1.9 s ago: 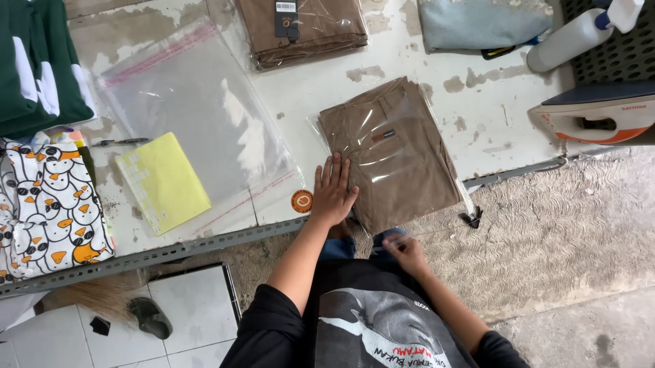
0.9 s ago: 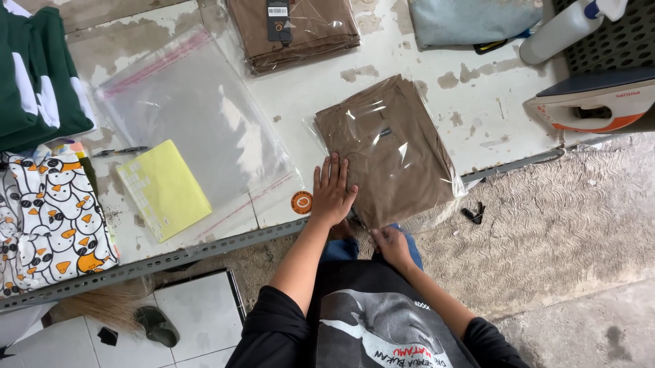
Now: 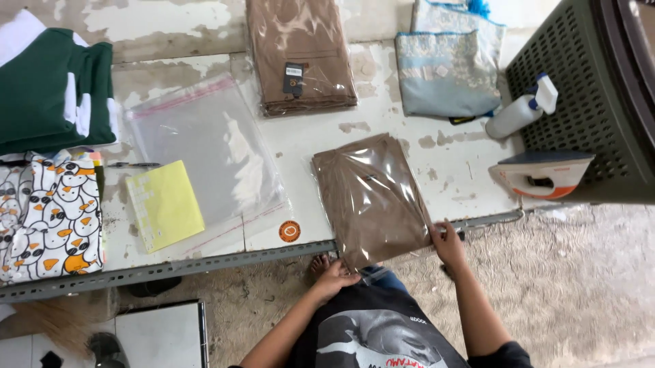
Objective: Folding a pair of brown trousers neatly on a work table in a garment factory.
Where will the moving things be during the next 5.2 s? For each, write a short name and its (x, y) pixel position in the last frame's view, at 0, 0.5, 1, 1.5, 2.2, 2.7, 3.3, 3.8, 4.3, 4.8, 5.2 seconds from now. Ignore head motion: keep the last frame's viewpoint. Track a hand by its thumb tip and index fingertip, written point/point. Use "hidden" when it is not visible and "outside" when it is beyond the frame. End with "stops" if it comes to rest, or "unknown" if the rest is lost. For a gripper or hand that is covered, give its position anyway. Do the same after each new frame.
folded brown trousers in clear plastic bag: (372, 201) (369, 202) (374, 199) (400, 195) (367, 187) (378, 165) (401, 168) (406, 171) stops
left hand: (362, 276)/(347, 255) (334, 263)/(330, 252) (331, 245)/(311, 213) (332, 208)/(330, 203) (312, 219)/(302, 214) (365, 240)/(365, 229) (369, 226)/(371, 205) (385, 218)/(380, 224) (387, 220)/(380, 226) (386, 224)/(380, 228) (383, 226)/(379, 222)
right hand: (429, 227)/(435, 224) (436, 236)/(440, 219) (449, 210)/(445, 187) (430, 103)/(441, 78) (412, 209)/(423, 204) (388, 222)/(391, 204) (430, 229)/(431, 214) (386, 226)/(391, 201) (392, 194)/(409, 178) (394, 201)/(406, 184) (405, 251)/(408, 232)

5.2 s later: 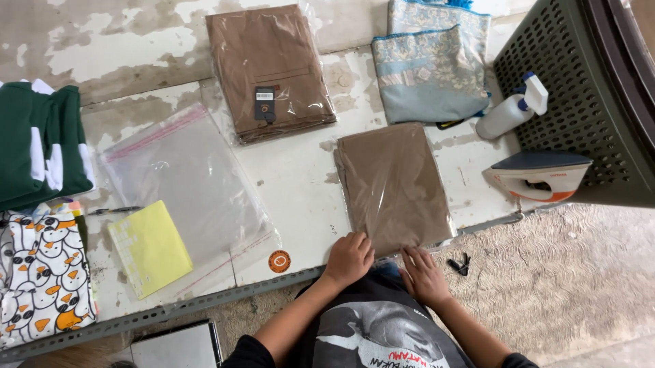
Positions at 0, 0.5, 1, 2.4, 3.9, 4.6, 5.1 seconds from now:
folded brown trousers in clear plastic bag: (393, 189) (391, 190) (385, 189) (354, 174) stops
left hand: (373, 249)/(368, 245) (372, 257)/(352, 232) (366, 259)/(358, 236) (338, 250)/(349, 228) (346, 265)/(343, 262) (337, 271)/(344, 261) (338, 255)/(344, 255)
right hand: (399, 270)/(401, 250) (432, 250)/(449, 216) (436, 226)/(429, 214) (425, 199)/(406, 191) (348, 265)/(344, 261) stops

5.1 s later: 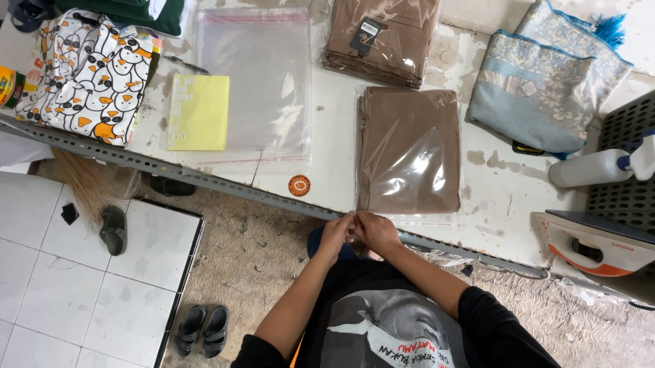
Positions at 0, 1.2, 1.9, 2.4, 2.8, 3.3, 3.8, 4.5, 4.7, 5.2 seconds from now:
left hand: (355, 212)/(357, 218) (340, 211)/(344, 218) (385, 241)/(394, 216) (384, 233)/(395, 217) (384, 231)/(393, 218) (387, 225)/(391, 217) (383, 223)/(387, 222) stops
right hand: (356, 226)/(360, 222) (519, 316)/(512, 313) (441, 275)/(443, 260) (407, 237)/(406, 234) (409, 238)/(404, 232) (413, 232)/(408, 228) (410, 224)/(408, 227) (408, 220)/(406, 219) (410, 216)/(408, 214) (416, 231)/(420, 222)

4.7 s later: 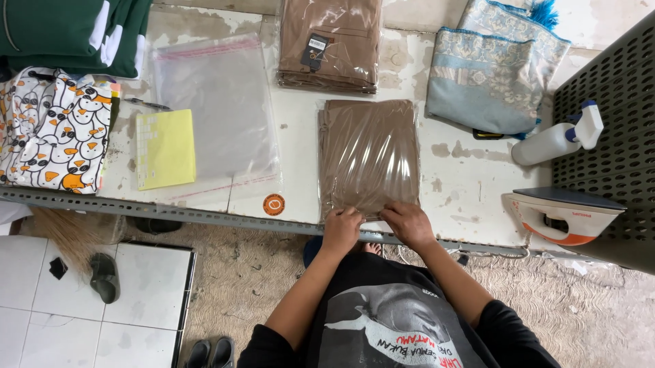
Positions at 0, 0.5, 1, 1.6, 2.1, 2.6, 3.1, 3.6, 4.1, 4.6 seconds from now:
left hand: (361, 221)/(360, 224) (358, 223)/(360, 226) (362, 223)/(359, 225) (360, 223)/(358, 226) (362, 219)/(360, 221) (361, 220)/(359, 222) (362, 218)/(355, 202) (360, 217)/(354, 218) (359, 214)/(352, 222) (358, 217)/(352, 223)
right hand: (383, 214)/(381, 213) (391, 228)/(393, 219) (415, 226)/(413, 223) (404, 225)/(401, 219) (403, 221)/(403, 219) (402, 219)/(403, 217) (400, 219)/(401, 218) (415, 223)/(414, 221) (415, 214)/(417, 217) (422, 213)/(426, 205)

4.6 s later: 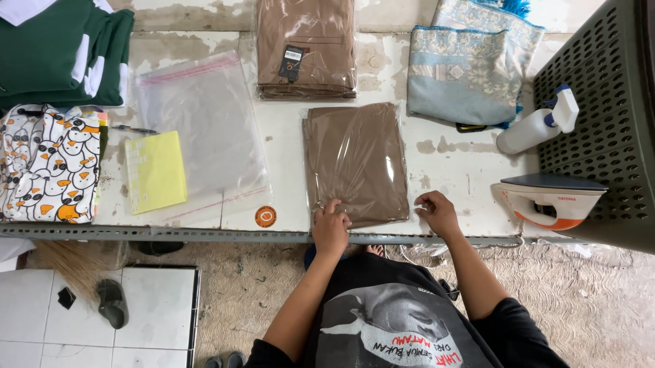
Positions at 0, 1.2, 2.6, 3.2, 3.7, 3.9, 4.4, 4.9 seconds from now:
folded brown trousers in clear plastic bag: (356, 166) (356, 165) (355, 165) (358, 163) (345, 169) (346, 191) (357, 187) (357, 184)
left hand: (350, 220)/(345, 227) (315, 233)/(320, 224) (320, 225)/(299, 218) (320, 220)/(313, 221) (320, 232)/(338, 230) (297, 214)/(270, 198) (327, 200)/(312, 176) (331, 198)/(318, 174)
right hand: (415, 210)/(418, 203) (341, 239)/(340, 225) (369, 218)/(374, 194) (405, 207)/(409, 181) (383, 220)/(381, 202) (412, 206)/(406, 199) (391, 199)/(410, 176) (385, 202)/(404, 177)

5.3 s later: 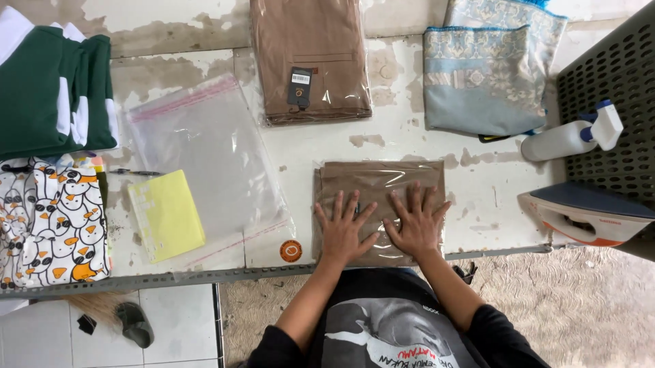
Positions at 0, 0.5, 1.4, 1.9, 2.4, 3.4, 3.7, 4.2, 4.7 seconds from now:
folded brown trousers in clear plastic bag: (380, 213) (380, 213) (380, 213) (380, 213) (380, 213) (379, 204) (383, 205) (403, 183) (382, 183)
yellow sticker sheet: (167, 216) (167, 216) (167, 216) (167, 216) (167, 216) (167, 216) (167, 216) (168, 213) (203, 213)
left hand: (376, 232)/(376, 201) (376, 228)/(373, 195) (348, 185)/(345, 161) (353, 202)/(342, 170) (353, 228)/(342, 201) (311, 225)/(308, 212) (309, 215)/(306, 209) (207, 213)/(182, 205) (184, 187)/(170, 164)
right hand: (383, 220)/(390, 191) (384, 220)/(390, 192) (403, 190)/(412, 167) (408, 206)/(417, 178) (404, 230)/(414, 200) (431, 223)/(431, 197) (445, 215)/(445, 202) (429, 226)/(428, 231) (372, 230)/(371, 204)

